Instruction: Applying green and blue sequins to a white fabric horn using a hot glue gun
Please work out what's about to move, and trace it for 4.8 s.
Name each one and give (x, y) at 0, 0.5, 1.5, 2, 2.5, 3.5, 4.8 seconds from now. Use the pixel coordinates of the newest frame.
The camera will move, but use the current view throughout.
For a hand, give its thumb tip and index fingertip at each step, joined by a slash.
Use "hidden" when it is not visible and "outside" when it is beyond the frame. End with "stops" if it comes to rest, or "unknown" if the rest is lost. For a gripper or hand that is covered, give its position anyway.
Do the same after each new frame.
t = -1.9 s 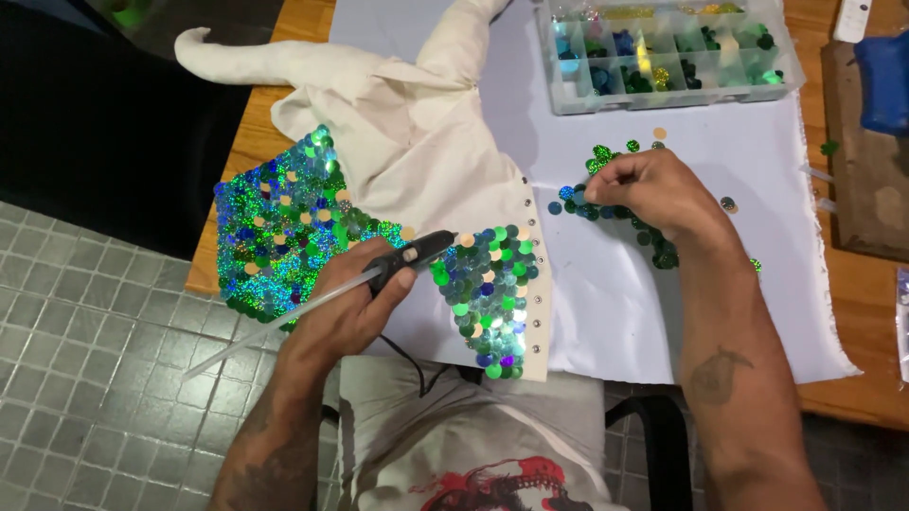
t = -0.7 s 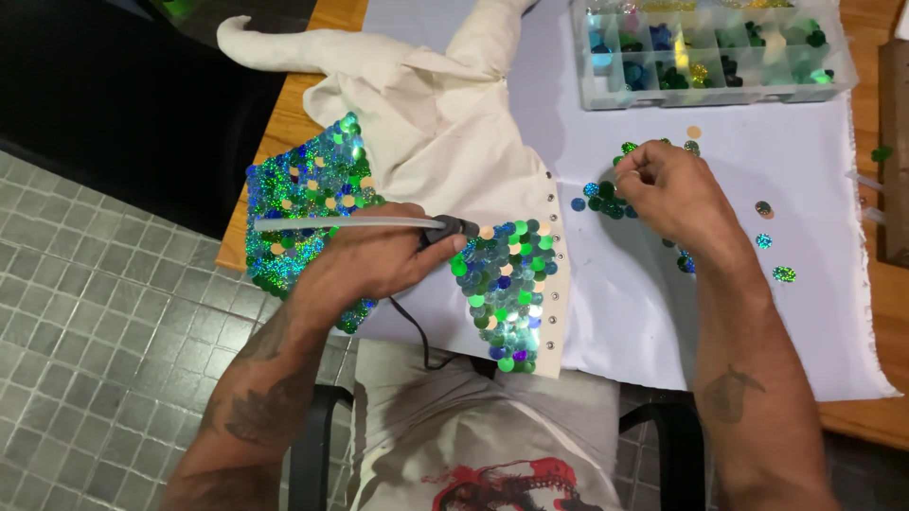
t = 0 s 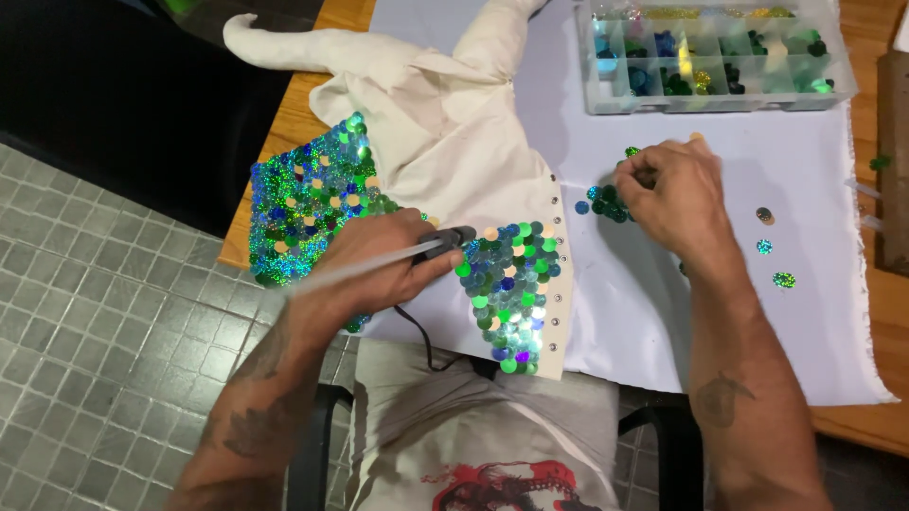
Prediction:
black hot glue gun: (438, 244) (414, 263) (412, 263) (421, 265) (423, 241) (416, 255) (401, 267)
blue-green sequin: (619, 180) (464, 232) (468, 227) (485, 236) (485, 236) hidden hidden
blue holographic sequin: hidden hidden hidden (591, 192) (584, 193) (499, 233) (468, 233)
left hand: (461, 251)/(422, 257) (424, 277)/(410, 276) (420, 279)/(404, 281) (429, 282)/(417, 281) (434, 245)/(406, 258) (432, 269)/(406, 273) (405, 282)/(404, 280)
right hand: (619, 185)/(617, 183) (484, 233)/(485, 228) (492, 223)/(499, 216) (598, 204)/(596, 186) (601, 194)/(597, 187) (508, 226)/(506, 224) (576, 174)/(573, 165)

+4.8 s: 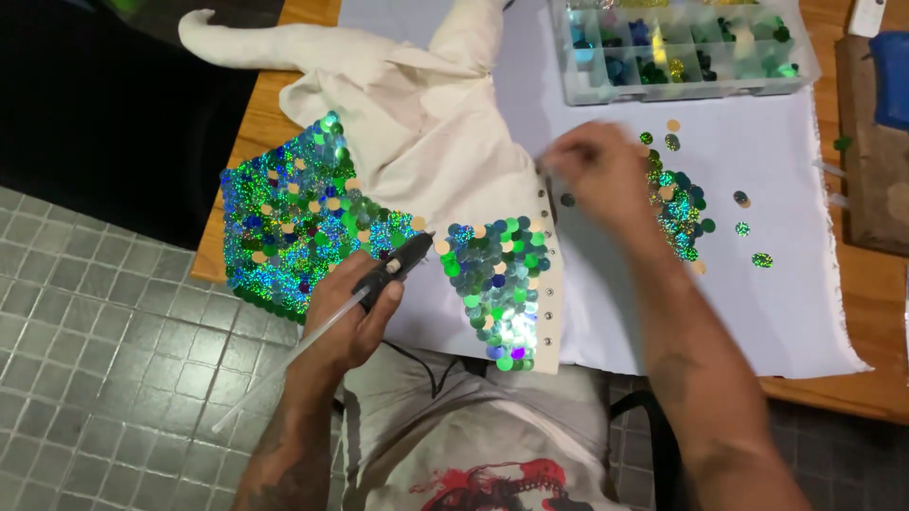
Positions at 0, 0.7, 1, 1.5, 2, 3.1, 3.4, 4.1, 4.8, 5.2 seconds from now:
black hot glue gun: (389, 270) (394, 269) (391, 267) (405, 263) (405, 244) (385, 261) stops
dark green sequin: hidden (642, 161) (652, 161) (569, 174) (462, 225) (442, 234) stops
left hand: (395, 285)/(393, 283) (398, 282)/(386, 297) (397, 279)/(387, 292) (414, 276)/(394, 279) (418, 247)/(382, 274) (396, 270)/(375, 279) (394, 276)/(379, 288) stops
right hand: (559, 165)/(556, 156) (640, 173)/(645, 155) (649, 163)/(648, 158) (572, 177)/(569, 168) (467, 220)/(465, 216) (448, 234)/(449, 225) (474, 234)/(455, 229) (480, 234)/(455, 228) (478, 240)/(455, 236) (468, 246)/(445, 240)

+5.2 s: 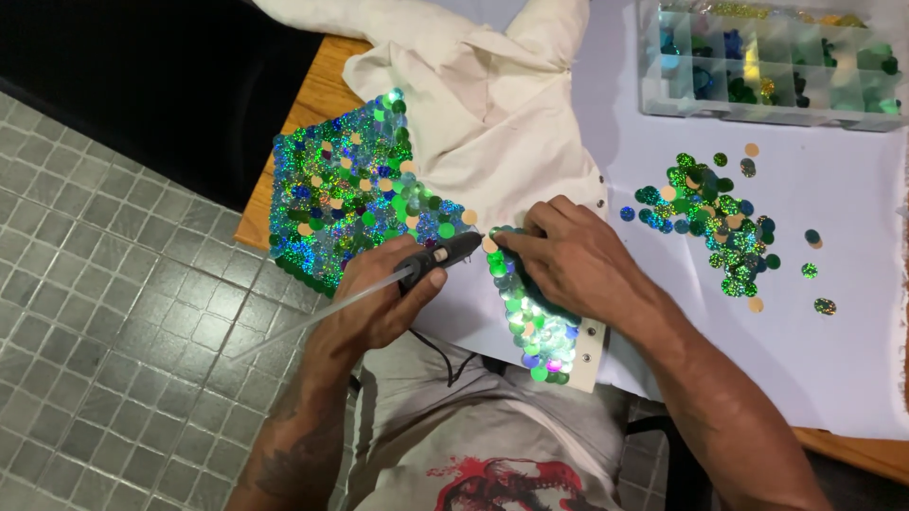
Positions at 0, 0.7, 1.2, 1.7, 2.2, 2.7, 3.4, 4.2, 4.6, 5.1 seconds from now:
black hot glue gun: (435, 260) (439, 265) (450, 271) (428, 264) (451, 248) (451, 247) (428, 256) (398, 256) (404, 258) (427, 249)
dark green sequin: hidden (706, 176) (702, 179) (565, 222) (509, 218) (513, 217) (484, 237) (486, 233) (486, 237) (493, 235)
left hand: (446, 273)/(428, 279) (447, 282)/(428, 287) (457, 288)/(445, 288) (442, 273)/(414, 277) (464, 258)/(426, 265) (469, 257)/(416, 267) (440, 270)/(415, 272) (402, 273)/(391, 278) (408, 271)/(400, 276) (437, 266)/(418, 265)
right hand: (522, 251)/(498, 242) (728, 179)/(711, 169) (706, 189)/(705, 174) (578, 215)/(574, 210) (515, 219)/(517, 221) (520, 224)/(518, 227) (490, 231)/(494, 226) (507, 227)/(498, 221) (520, 234)/(488, 243) (728, 153)/(713, 135)

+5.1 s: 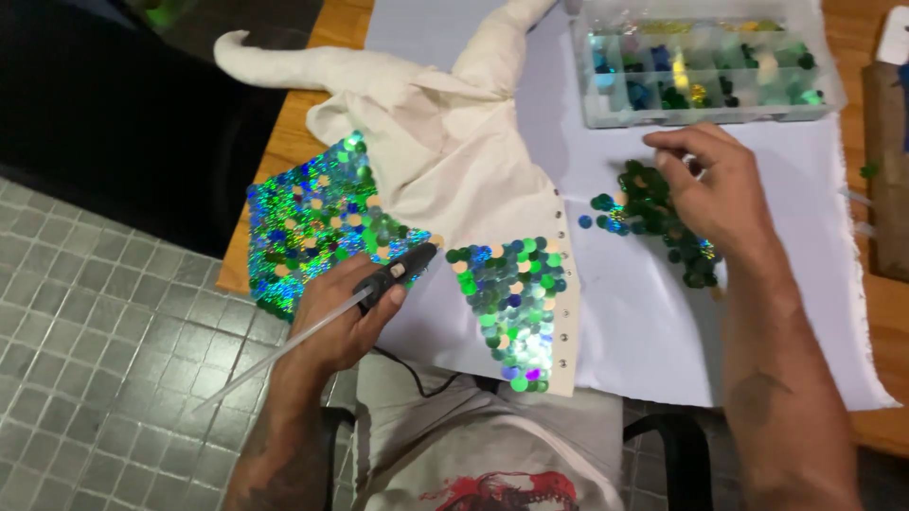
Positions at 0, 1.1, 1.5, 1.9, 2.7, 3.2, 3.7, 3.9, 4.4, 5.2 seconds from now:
black hot glue gun: (392, 275) (502, 244) (525, 233) (526, 230) (512, 234) (467, 264) (456, 275) (459, 275) (467, 270) (506, 234)
bright green sequin: hidden (642, 203) (577, 227) (575, 226) (566, 230) (550, 239) stops
green and gold sequin: hidden hidden hidden hidden hidden hidden hidden (664, 208) (665, 206) (561, 228)
left hand: (401, 289)/(387, 291) (523, 257)/(490, 261) (543, 234)/(495, 248) (544, 232)/(495, 244) (535, 246)/(495, 246) (478, 287)/(462, 278) (460, 295)/(457, 287) (464, 289)/(459, 280) (477, 287)/(466, 280) (522, 237)/(477, 253)
right hand: (661, 157)/(645, 142) (641, 205)/(638, 203) (581, 218)/(578, 223) (580, 224)/(576, 227) (569, 230)/(564, 227) (553, 239)/(557, 229) (639, 188)/(644, 181) (667, 214)/(671, 202) (675, 208)/(670, 207) (565, 228)/(561, 229)

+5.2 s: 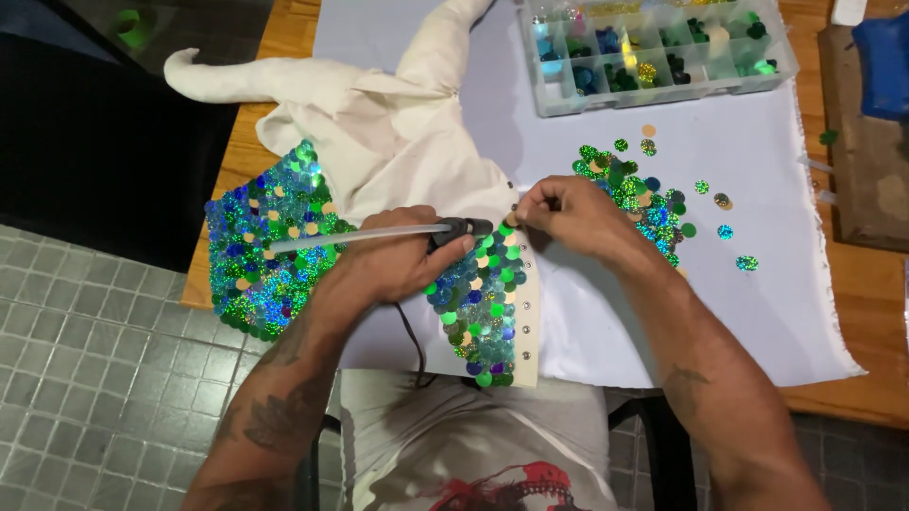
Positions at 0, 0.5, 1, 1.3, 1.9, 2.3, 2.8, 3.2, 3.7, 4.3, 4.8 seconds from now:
black hot glue gun: (454, 230) (454, 237) (409, 267) (404, 281) (405, 277) (409, 272) (440, 238) (442, 229) (445, 234) (394, 266) (382, 280)
green and gold sequin: (514, 219) (502, 224) (493, 233) (494, 231) (506, 228) (506, 228) hidden hidden hidden hidden hidden
teal sequin: hidden hidden hidden hidden (563, 203) (520, 212) (487, 221) (492, 222) (486, 227) (475, 235) (476, 235)
left hand: (468, 231)/(430, 251) (472, 243)/(432, 253) (421, 282)/(408, 277) (415, 300)/(403, 292) (417, 292)/(410, 282) (423, 287)/(407, 278) (450, 246)/(422, 256) (461, 234)/(418, 251) (465, 244)/(417, 255) (404, 281)/(387, 281) (391, 295)/(384, 290)
right hand: (518, 219)/(515, 220) (508, 228)/(502, 231) (499, 227)/(503, 223) (496, 230)/(505, 225) (567, 212)/(567, 198) (530, 220)/(532, 211) (497, 217)/(496, 213) (497, 218)/(494, 216) (493, 221)/(491, 219) (485, 233)/(489, 220) (580, 178)/(580, 169)

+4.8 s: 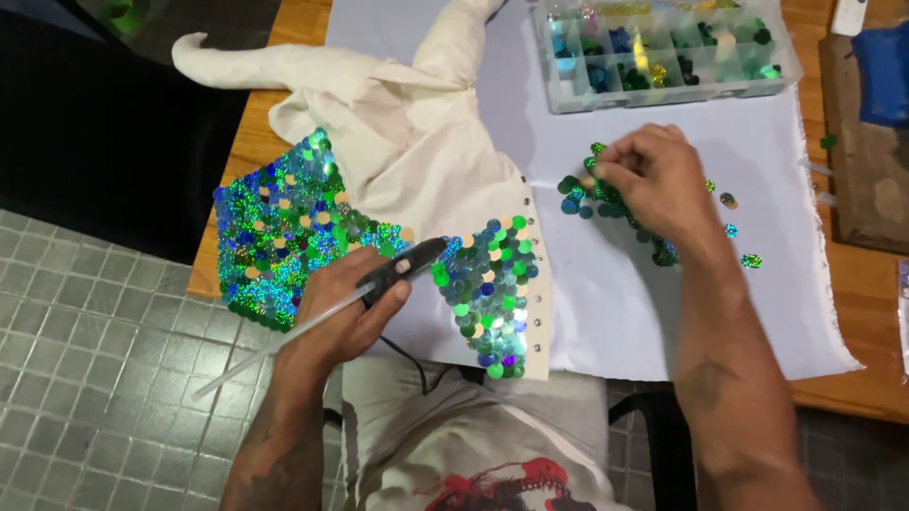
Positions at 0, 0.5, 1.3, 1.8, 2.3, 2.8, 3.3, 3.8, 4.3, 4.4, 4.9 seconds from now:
black hot glue gun: (398, 270) (417, 268) (445, 226) (449, 232) (412, 251) (403, 263) (407, 263) (416, 261) (409, 258) (403, 257) (396, 265)
blue-green sequin: hidden (569, 208) (526, 192) (516, 192) (478, 228) stops
dark teal sequin: hidden hidden hidden hidden hidden hidden hidden (581, 210) (580, 221) (576, 208) (602, 193)
left hand: (408, 284)/(399, 280) (428, 281)/(413, 278) (463, 227)/(424, 251) (467, 235)/(416, 256) (429, 265)/(407, 264) (418, 276)/(402, 273) (421, 274)/(404, 272) (427, 275)/(409, 273) (421, 275)/(403, 270) (416, 273)/(400, 269) (411, 280)/(391, 276)
right hand: (593, 174)/(594, 166) (571, 217)/(572, 201) (537, 200)/(529, 191) (527, 204)/(519, 188) (483, 228)/(481, 224) (490, 209)/(488, 201) (504, 226)/(482, 233) (595, 206)/(585, 197) (587, 221)/(587, 215) (584, 223)/(581, 211) (609, 198)/(606, 190)

